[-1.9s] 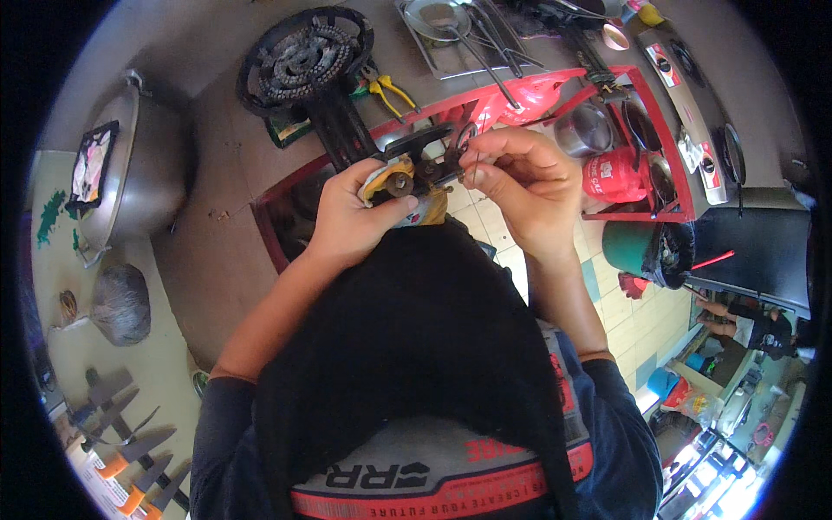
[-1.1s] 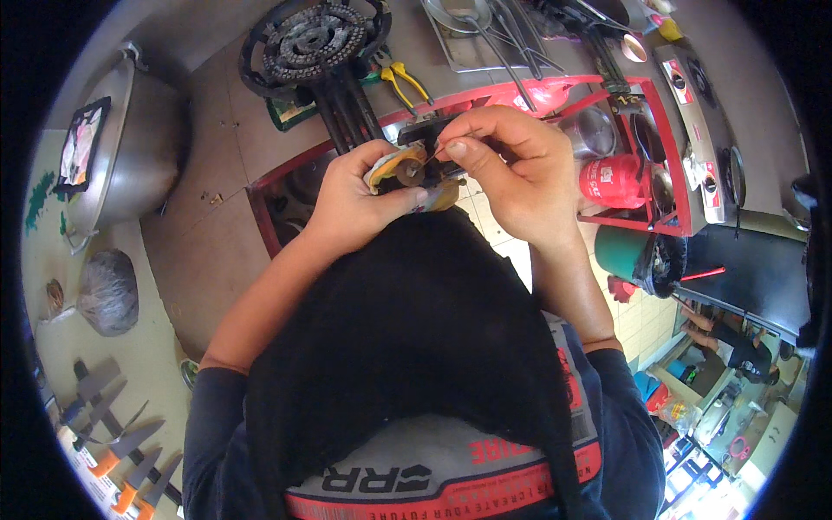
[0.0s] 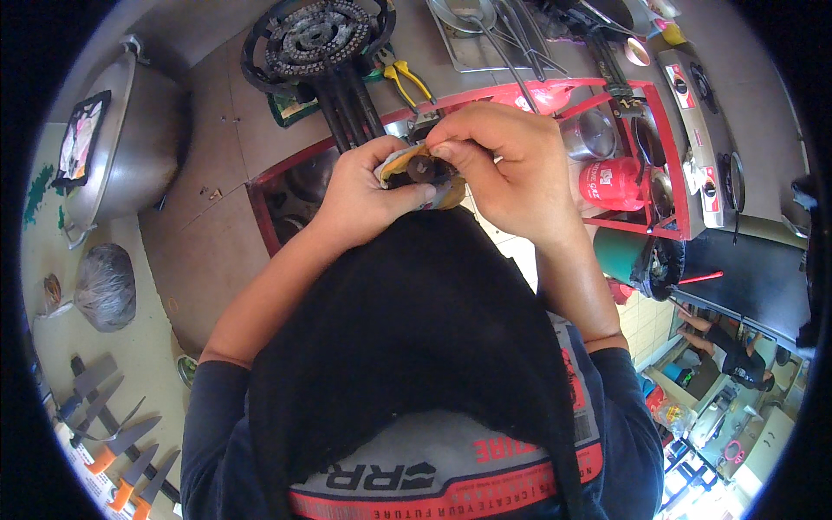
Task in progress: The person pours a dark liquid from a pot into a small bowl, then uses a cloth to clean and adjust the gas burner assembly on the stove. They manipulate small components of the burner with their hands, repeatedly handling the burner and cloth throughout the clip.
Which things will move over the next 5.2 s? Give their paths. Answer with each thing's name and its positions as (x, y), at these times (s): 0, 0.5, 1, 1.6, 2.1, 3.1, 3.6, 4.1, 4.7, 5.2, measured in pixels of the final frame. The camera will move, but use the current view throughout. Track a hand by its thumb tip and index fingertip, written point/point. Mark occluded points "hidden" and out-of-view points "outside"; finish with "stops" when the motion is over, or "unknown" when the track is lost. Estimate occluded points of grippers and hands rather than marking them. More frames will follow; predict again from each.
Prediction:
thin metal needle: (432, 146) (426, 143) (456, 123) (436, 139) (435, 137) (428, 146) (446, 133) (456, 129) (440, 141) (439, 142)
right hand: (446, 140)/(442, 138) (437, 142)/(438, 136) (464, 127)/(467, 129) (444, 141)/(443, 139) (443, 143)/(445, 139) (441, 149)/(440, 144) (448, 139)/(448, 139) (454, 137)/(450, 134) (444, 147)/(446, 146) (448, 149)/(447, 147)

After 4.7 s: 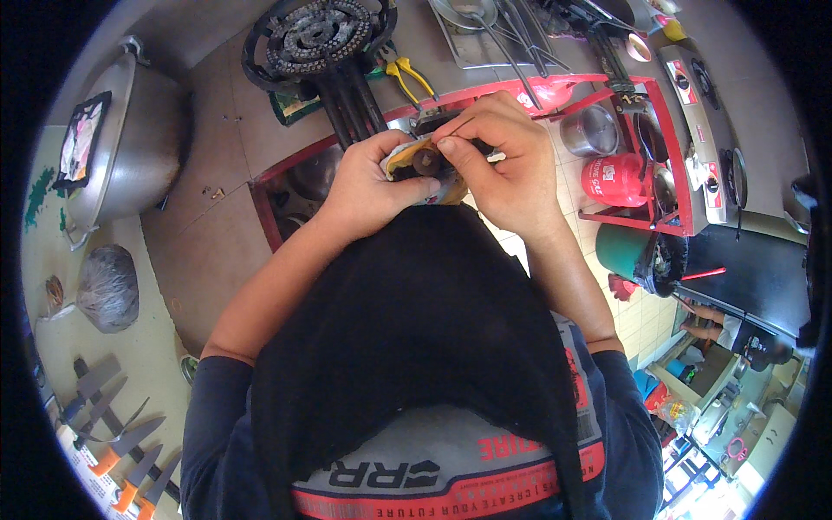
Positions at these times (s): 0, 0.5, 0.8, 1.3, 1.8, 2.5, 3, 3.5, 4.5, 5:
gas valve assembly with wire loop handle: (435, 160) (435, 161) (435, 160) (426, 160) (438, 160) (439, 159) (435, 159) (431, 159) (437, 144) (374, 138)
yellow patterned cloth: (434, 186) (435, 187) (435, 187) (430, 189) (436, 187) (437, 186) (436, 185) (434, 185) (426, 179) (367, 165)
thin metal needle: (445, 136) (444, 138) (440, 139) (433, 144) (447, 135) (446, 132) (441, 135) (438, 136) (500, 119) (494, 153)
left hand: (433, 188)/(424, 161) (435, 188)/(428, 161) (436, 187)/(427, 161) (434, 187)/(424, 163) (434, 187)/(426, 160) (436, 185)/(427, 160) (435, 184)/(427, 158) (435, 182)/(426, 160) (418, 167)/(412, 145) (353, 142)/(334, 133)
right hand: (448, 142)/(451, 142) (453, 145)/(452, 143) (448, 144)/(449, 142) (441, 147)/(444, 147) (452, 139)/(454, 142) (450, 138)/(452, 139) (447, 139)/(450, 140) (445, 141)/(446, 140) (503, 120)/(503, 120) (498, 154)/(499, 156)

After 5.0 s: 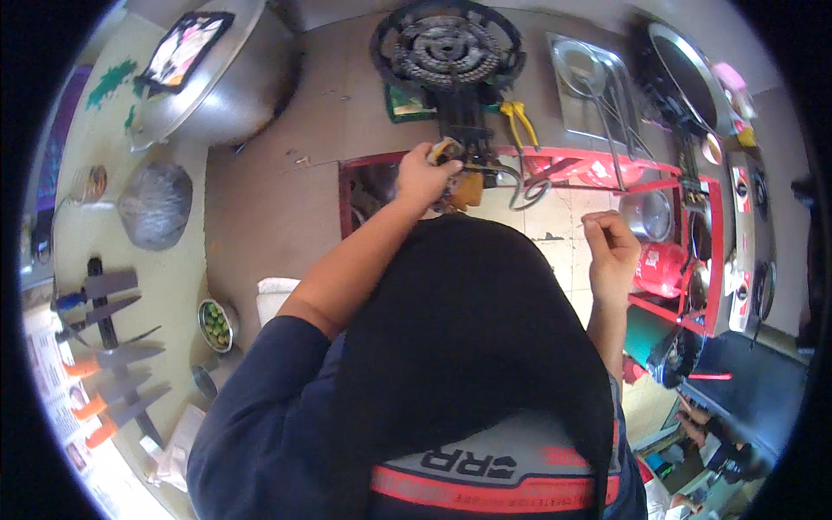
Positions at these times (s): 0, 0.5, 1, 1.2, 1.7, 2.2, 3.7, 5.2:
thin metal needle: (584, 220) (558, 209) (549, 212) (549, 212) (544, 203) hidden (619, 218) (611, 213)
small brass valve plug: (303, 160) (303, 160) (303, 160) (303, 160) (303, 160) hidden (521, 154) (566, 194)
left hand: (457, 164)/(440, 148) (461, 166)/(437, 151) (447, 165)/(441, 152) (456, 166)/(451, 153) (401, 154)/(395, 155) (300, 171)/(298, 167) (517, 138)/(531, 133) (569, 186)/(573, 171)
right hand: (588, 221)/(587, 223) (562, 211)/(561, 212) (555, 213)/(552, 212) (555, 212)/(552, 215) (551, 204)/(549, 207) (553, 201)/(550, 200) (628, 238)/(637, 231) (615, 240)/(629, 236)

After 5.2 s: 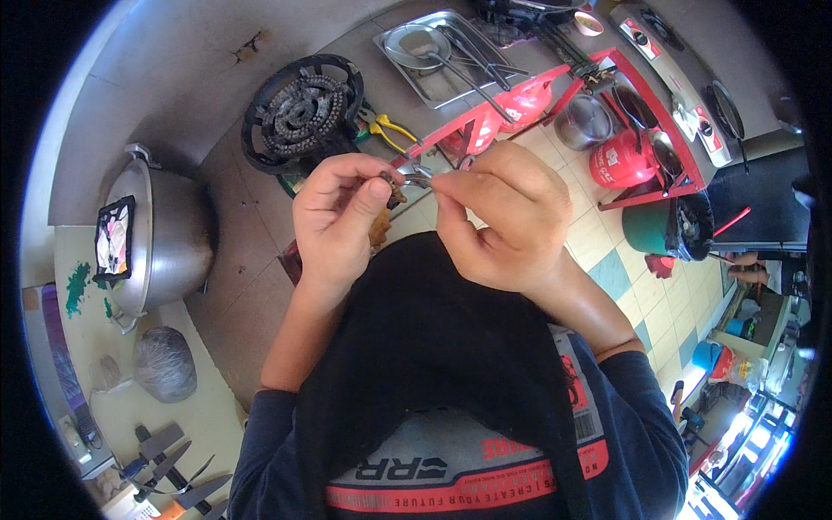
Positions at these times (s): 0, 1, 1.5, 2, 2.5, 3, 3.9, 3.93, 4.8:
yellow patterned cloth: (380, 229) (380, 229) (380, 229) (380, 229) (356, 223) (358, 221) (362, 220) stops
thin metal needle: (420, 179) (404, 181) (420, 166) (403, 170) (451, 172) (443, 178) stops
small brass valve plug: (393, 187) (413, 183) (377, 172) (381, 176) hidden hidden (324, 246) (324, 246) hidden
left hand: (381, 183)/(379, 168) (379, 170)/(389, 165) (381, 180)/(364, 153) (384, 183)/(366, 154) (339, 238)/(338, 230) (345, 240)/(345, 243) (322, 240)/(322, 238) (322, 237)/(321, 237) (330, 203)/(327, 204)
right hand: (450, 195)/(448, 186) (432, 182)/(428, 176) (445, 172)/(444, 165) (424, 178)/(423, 172) (462, 174)/(459, 169) (455, 179)/(454, 174) stops

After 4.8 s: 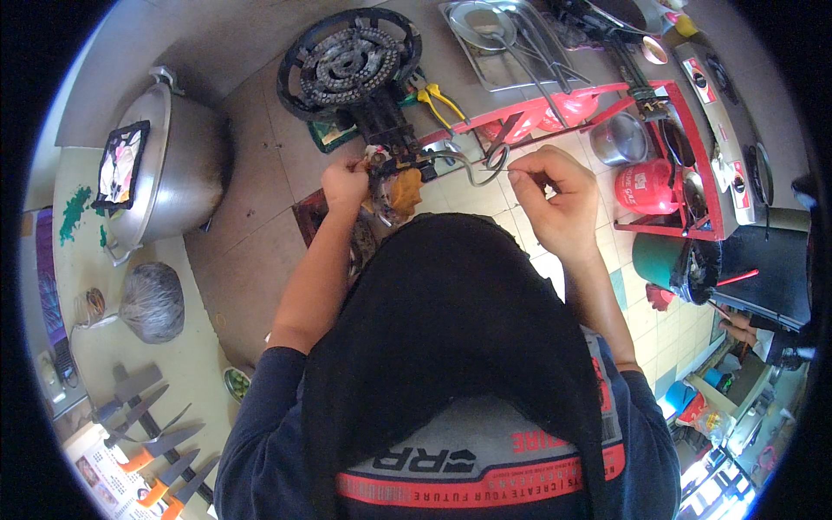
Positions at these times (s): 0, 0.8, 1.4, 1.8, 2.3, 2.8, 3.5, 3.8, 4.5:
yellow patterned cloth: (393, 190) (397, 207) stops
thin metal needle: (504, 170) (437, 152) (450, 156) (448, 162) (436, 162) (426, 159) (383, 183) stops
small brass valve plug: hidden (397, 154) (419, 154) (425, 155) (427, 170) (418, 159) (377, 183) (382, 184) (386, 178)
left hand: (359, 161)/(355, 162) (376, 151)/(395, 136) (404, 160)/(417, 140) (424, 171)/(422, 143) (408, 159)/(417, 153) (409, 161)/(392, 124) (380, 190)/(365, 161) (385, 193)/(362, 161) (390, 187)/(365, 157)
right hand: (517, 173)/(518, 171) (467, 165)/(477, 169) (475, 169)/(485, 173) (466, 170)/(474, 167) (447, 170)/(456, 166) (437, 163)/(445, 162) (395, 190)/(402, 173) (397, 189)/(401, 182) (401, 189)/(402, 179)

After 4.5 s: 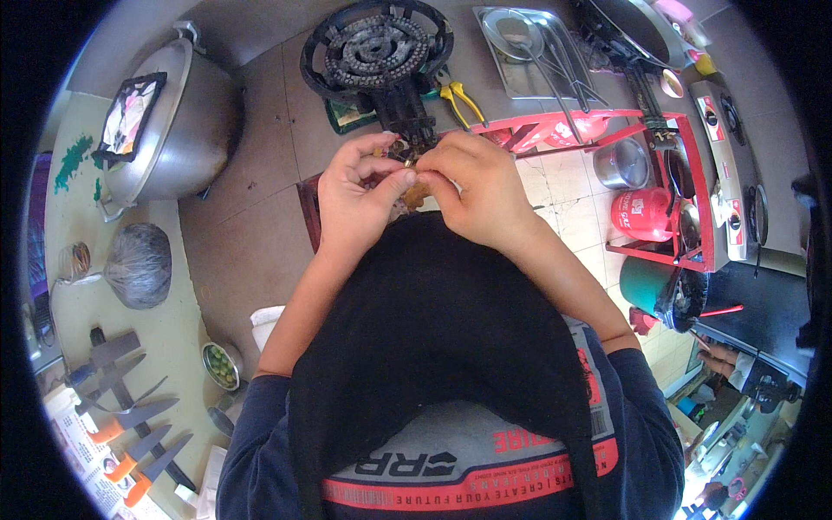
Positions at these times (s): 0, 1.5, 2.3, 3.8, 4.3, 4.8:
yellow patterned cloth: (411, 196) (411, 196) (397, 179) (443, 202) stops
thin metal needle: (415, 166) (442, 178) hidden (440, 145) (454, 147) (436, 147)
small brass valve plug: (408, 165) hidden hidden (416, 144) (439, 150) (442, 161)
left hand: (412, 174)/(390, 141) (384, 196)/(360, 154) (375, 204)/(370, 198) (403, 144)/(412, 137) (431, 155)/(433, 139) (420, 142)/(418, 126)
right hand: (427, 177)/(429, 167) (448, 185)/(453, 181) (431, 180)/(439, 179) (458, 153)/(464, 142) (468, 157)/(474, 150) (457, 151)/(458, 145)

